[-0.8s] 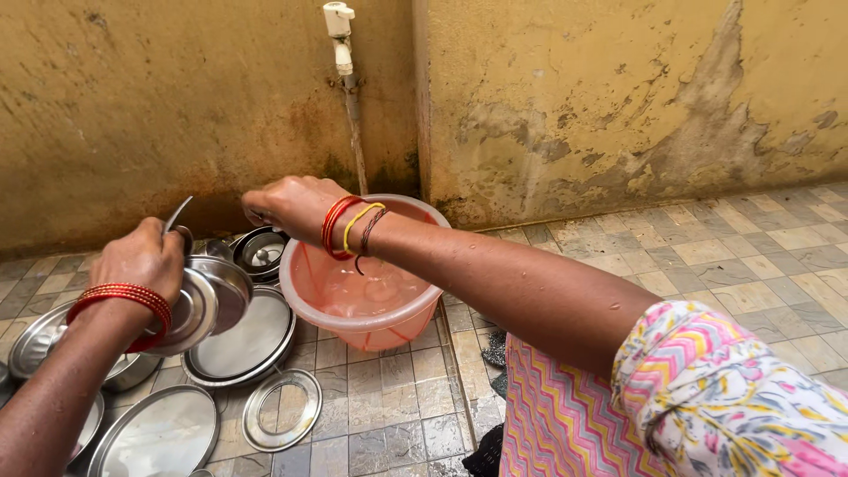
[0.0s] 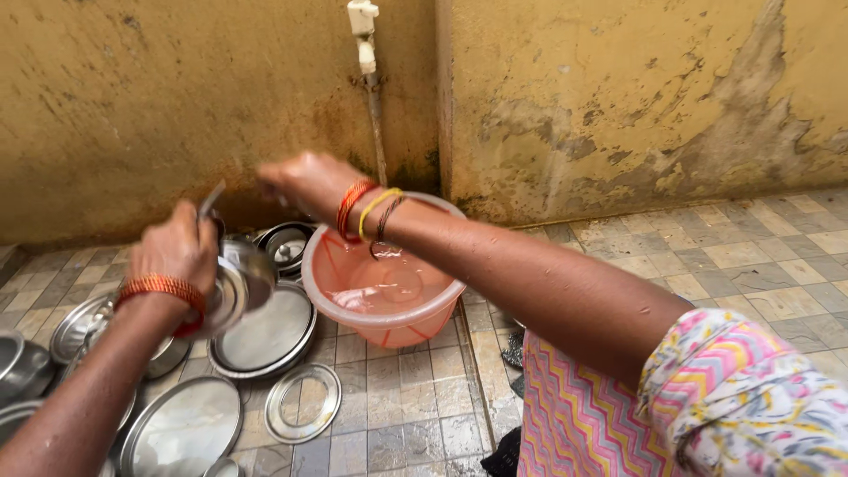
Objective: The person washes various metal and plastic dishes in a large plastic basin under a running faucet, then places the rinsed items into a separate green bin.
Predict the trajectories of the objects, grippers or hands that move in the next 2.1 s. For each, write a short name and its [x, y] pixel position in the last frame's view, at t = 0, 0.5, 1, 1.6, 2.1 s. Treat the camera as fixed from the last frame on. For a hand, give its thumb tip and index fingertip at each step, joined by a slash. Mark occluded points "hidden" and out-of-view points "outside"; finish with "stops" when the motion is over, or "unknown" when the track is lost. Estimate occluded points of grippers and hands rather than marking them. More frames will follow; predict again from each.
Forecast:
bunch of steel bowls, lids and a spoon: [236, 282] [178, 301] outside outside hidden
left hand: [205, 213]/[194, 223] [131, 223]/[131, 235] outside outside outside
right hand: [277, 190]/[270, 187] [259, 195]/[254, 198] outside outside outside

